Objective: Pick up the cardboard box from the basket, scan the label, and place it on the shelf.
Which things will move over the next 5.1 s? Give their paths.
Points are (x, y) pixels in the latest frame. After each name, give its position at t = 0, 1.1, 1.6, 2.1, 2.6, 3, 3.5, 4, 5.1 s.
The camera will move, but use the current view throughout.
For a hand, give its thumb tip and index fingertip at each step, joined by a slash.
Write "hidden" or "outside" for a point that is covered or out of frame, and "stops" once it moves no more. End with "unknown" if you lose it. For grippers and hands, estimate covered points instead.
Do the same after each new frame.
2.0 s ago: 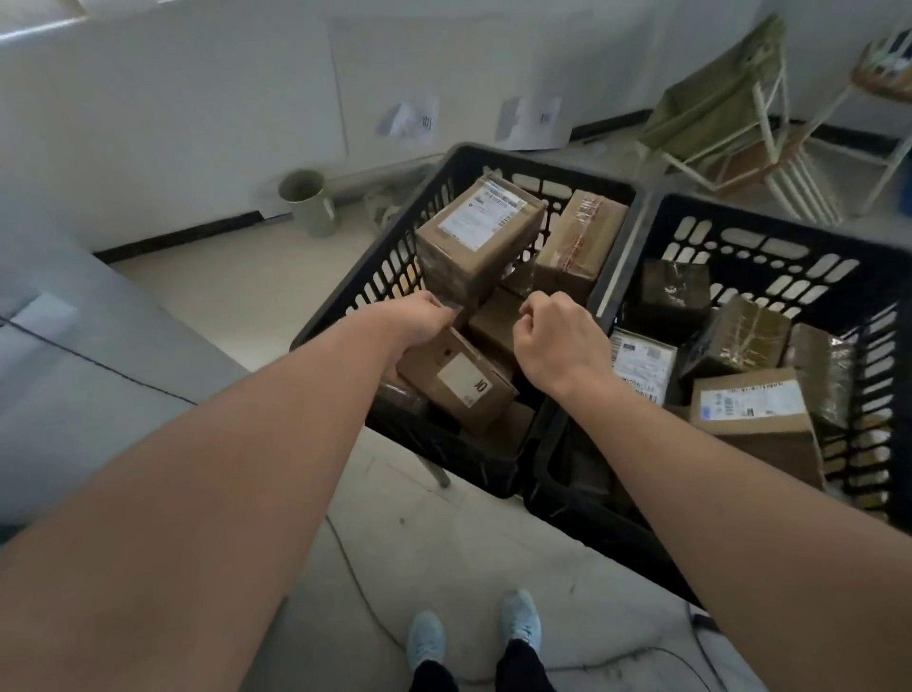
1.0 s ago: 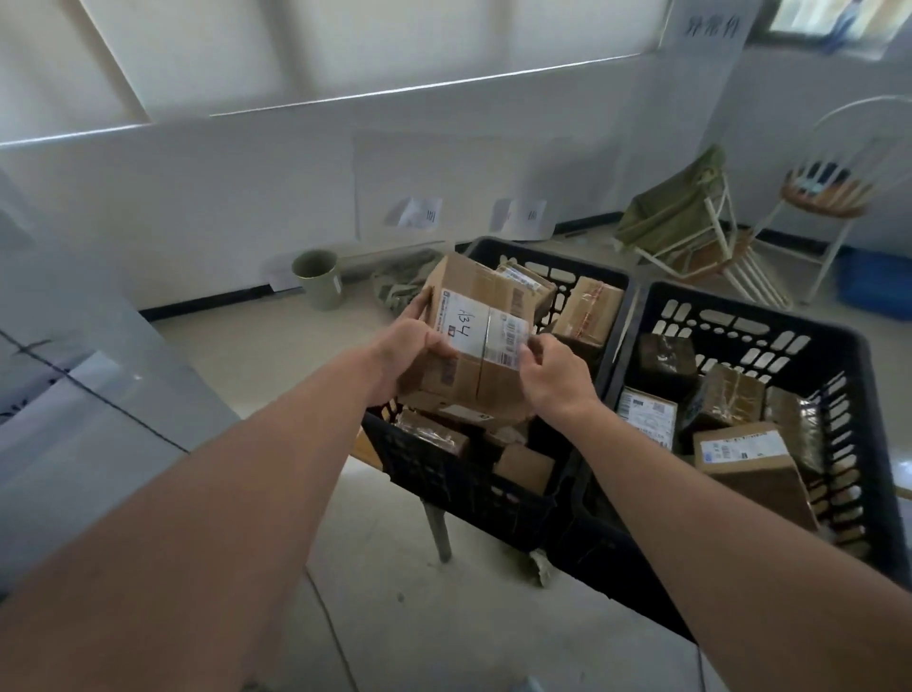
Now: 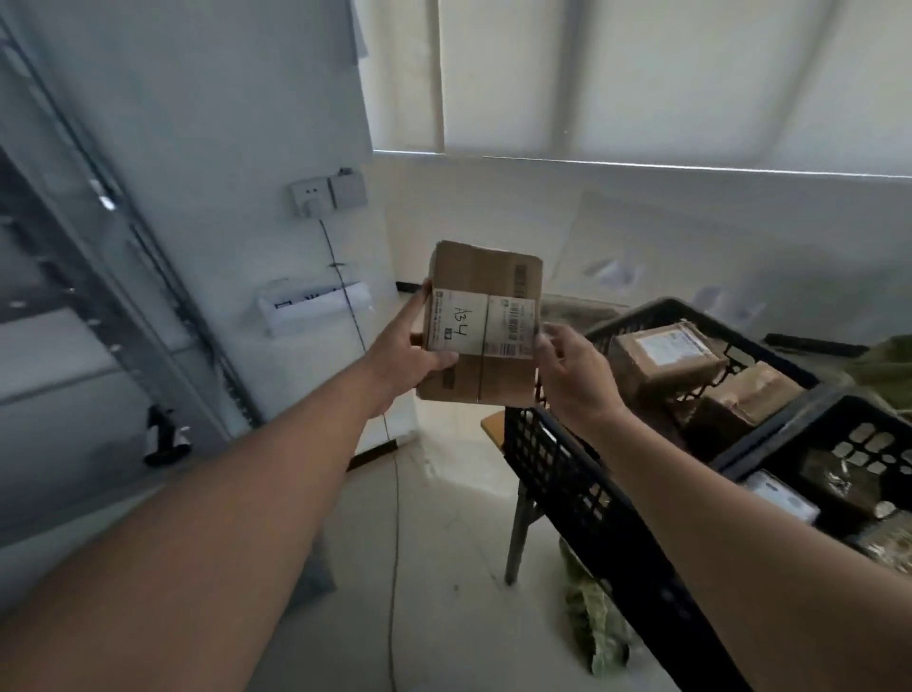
cardboard box marked 134: (480, 324) outside outside (18, 448) (8, 455) outside outside outside outside
black handheld barcode scanner: (165, 437) (165, 437) (165, 437) (157, 418) (139, 425) (48, 441) outside outside outside
left hand: (456, 361)/(437, 284) outside outside outside outside outside outside outside outside
right hand: (538, 334)/(539, 329) (26, 501)/(66, 500) (95, 436)/(120, 423) (134, 438)/(151, 411) (120, 440)/(140, 414) (39, 419)/(27, 443) outside outside outside

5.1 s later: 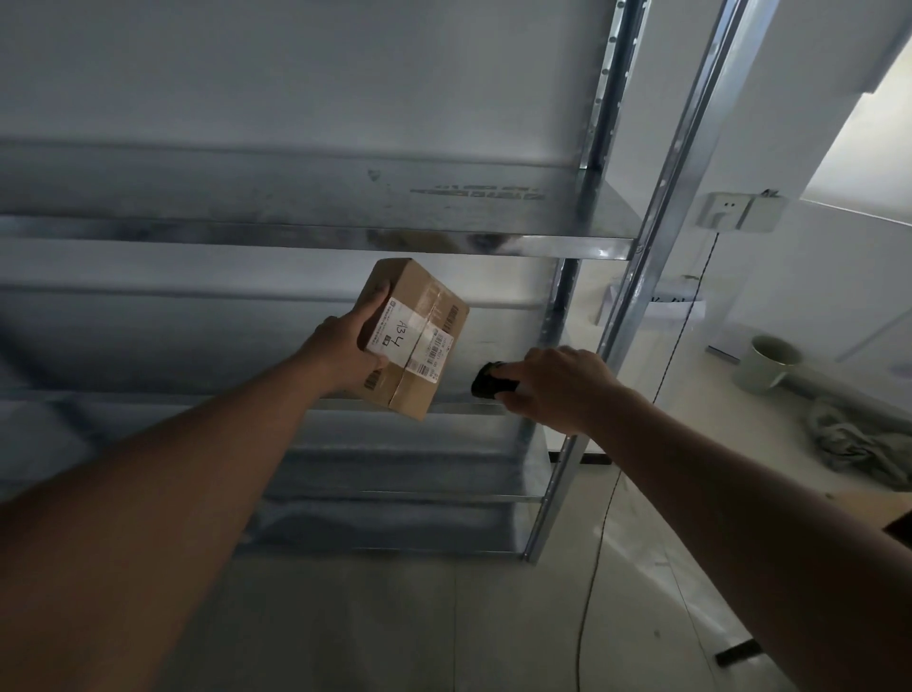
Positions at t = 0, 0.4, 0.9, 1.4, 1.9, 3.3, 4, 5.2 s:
cardboard box marked 134: (409, 337) (396, 295) (273, 254) (5, 244) outside outside outside outside
black handheld barcode scanner: (493, 381) (502, 284) (339, 213) (32, 187) outside outside outside outside
left hand: (383, 363)/(380, 278) (376, 334)/(331, 252) (224, 308)/(149, 202) outside outside outside outside outside
right hand: (498, 388)/(494, 356) (512, 291)/(512, 269) (344, 224)/(341, 189) (29, 208)/(48, 161) outside outside outside outside

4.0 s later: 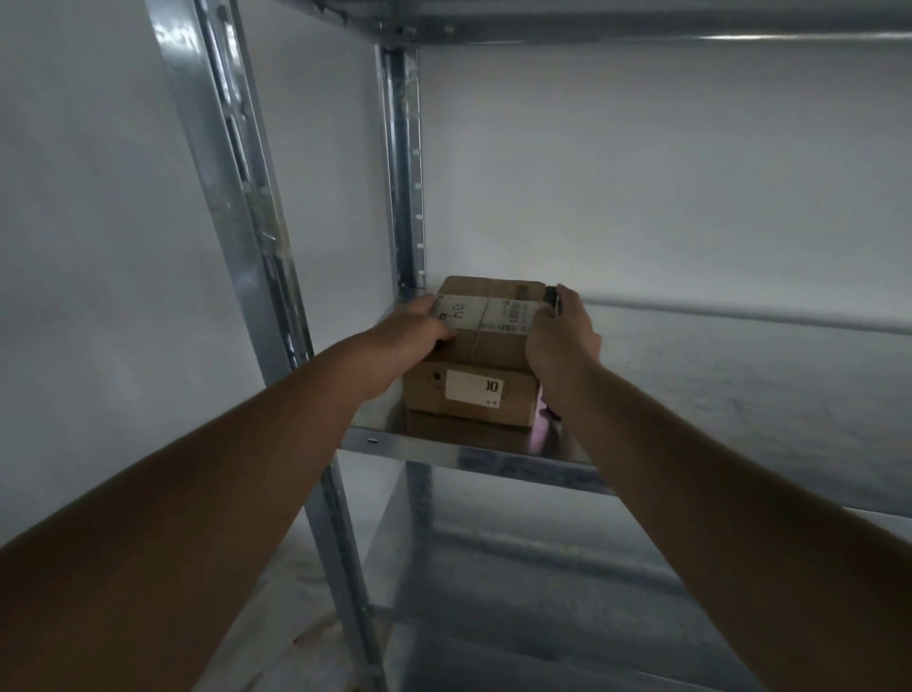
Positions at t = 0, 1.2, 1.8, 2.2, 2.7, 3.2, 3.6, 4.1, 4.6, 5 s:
cardboard box marked 134: (479, 347) (462, 332) (462, 332) hidden hidden hidden hidden hidden hidden hidden
black handheld barcode scanner: (551, 301) (690, 342) outside hidden hidden hidden hidden hidden hidden hidden
left hand: (449, 334)/(457, 307) (617, 358)/(588, 326) outside unknown
right hand: (559, 306)/(557, 286) (704, 354)/(695, 324) outside unknown

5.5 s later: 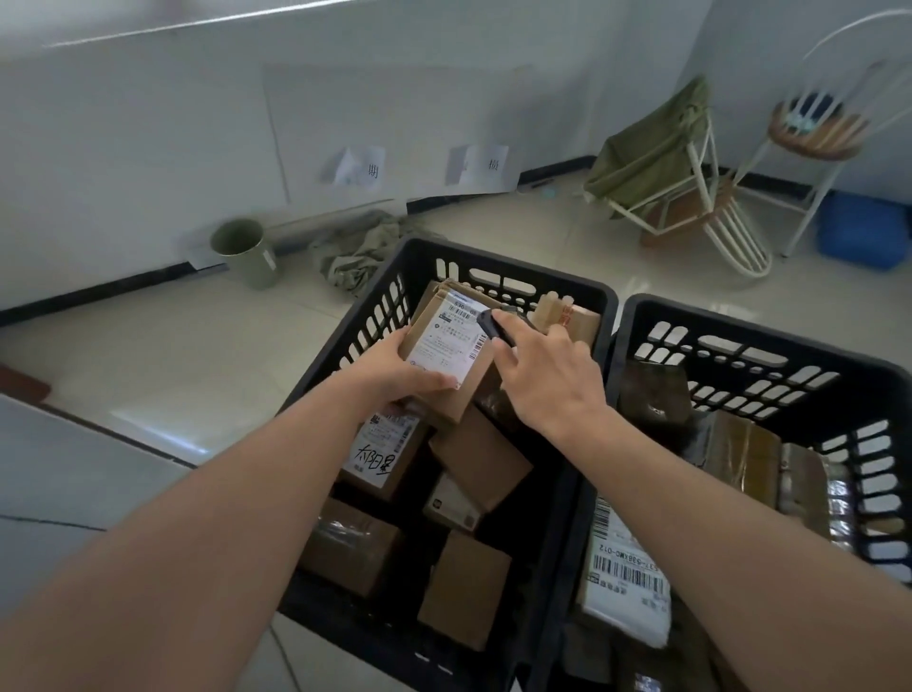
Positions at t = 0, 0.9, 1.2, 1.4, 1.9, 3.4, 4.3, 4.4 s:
black handheld barcode scanner: (494, 328) (455, 364) (404, 427) (383, 489) (512, 446) hidden hidden hidden
cardboard box with large printed label: (450, 347) (423, 328) (385, 327) (362, 340) (384, 330) hidden hidden hidden
left hand: (453, 387)/(426, 339) (383, 372)/(382, 296) (319, 402)/(323, 314) (286, 418)/(280, 320) (311, 436)/(291, 301) unknown
right hand: (498, 334)/(500, 302) (465, 371)/(453, 333) (414, 440)/(404, 376) (391, 504)/(383, 425) (524, 473)/(490, 379) unknown

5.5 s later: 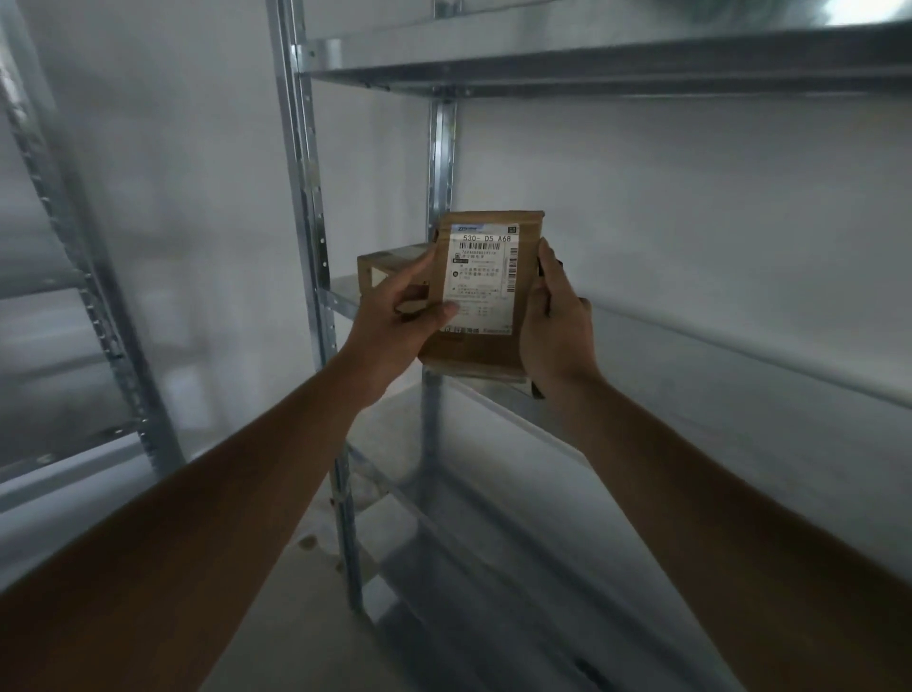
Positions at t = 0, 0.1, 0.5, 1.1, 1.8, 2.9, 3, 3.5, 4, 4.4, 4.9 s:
black handheld barcode scanner: (557, 271) (528, 368) (519, 335) (525, 342) (525, 342) (549, 342) (568, 379) hidden hidden hidden hidden
cardboard box with large printed label: (483, 295) (478, 286) (483, 262) (456, 281) (459, 290) (409, 283) (409, 283) hidden hidden hidden hidden
left hand: (451, 313)/(440, 252) (450, 299)/(442, 249) (460, 267)/(465, 233) (454, 268)/(468, 256) (459, 273)/(471, 271) (491, 330)/(525, 300) (502, 360)/(544, 327) outside unknown
right hand: (547, 275)/(549, 239) (538, 266)/(541, 235) (533, 247)/(538, 225) (513, 278)/(512, 277) (516, 270)/(528, 263) (523, 352)/(561, 320) (539, 390)/(583, 353) unknown

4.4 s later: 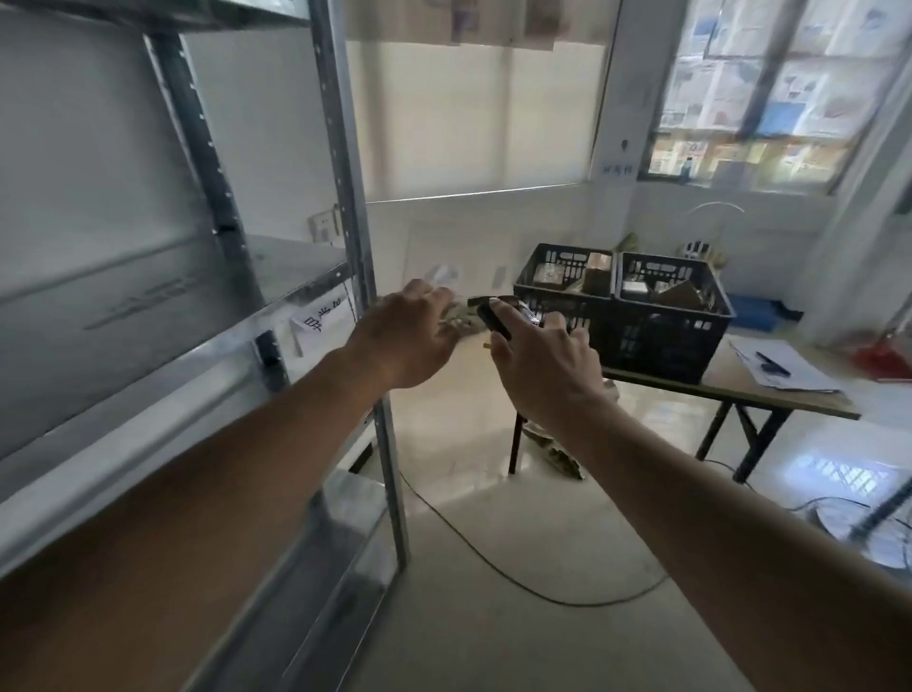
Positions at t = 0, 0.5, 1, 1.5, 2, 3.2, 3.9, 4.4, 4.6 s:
black handheld barcode scanner: (502, 314) (605, 258) (599, 244) (580, 257) (568, 270) (572, 256) (583, 240) (605, 238) (605, 235)
cardboard box marked 7786: (549, 274) (549, 274) (549, 274) (549, 274) (550, 271) (559, 270) (553, 237) (560, 229) (559, 226)
left hand: (462, 323)/(450, 297) (575, 258)/(567, 246) (578, 242)/(572, 235) (561, 252)/(557, 249) (553, 275)/(547, 273) (556, 256)/(553, 249) (553, 224)/(556, 214) (563, 218)/(569, 204) (562, 215)/(569, 200)
right hand: (492, 334)/(497, 296) (602, 264)/(603, 246) (599, 246)/(599, 237) (580, 254)/(580, 252) (568, 266)/(566, 268) (572, 253)/(572, 254) (584, 238)/(578, 237) (609, 237)/(599, 237) (608, 234)/(598, 234)

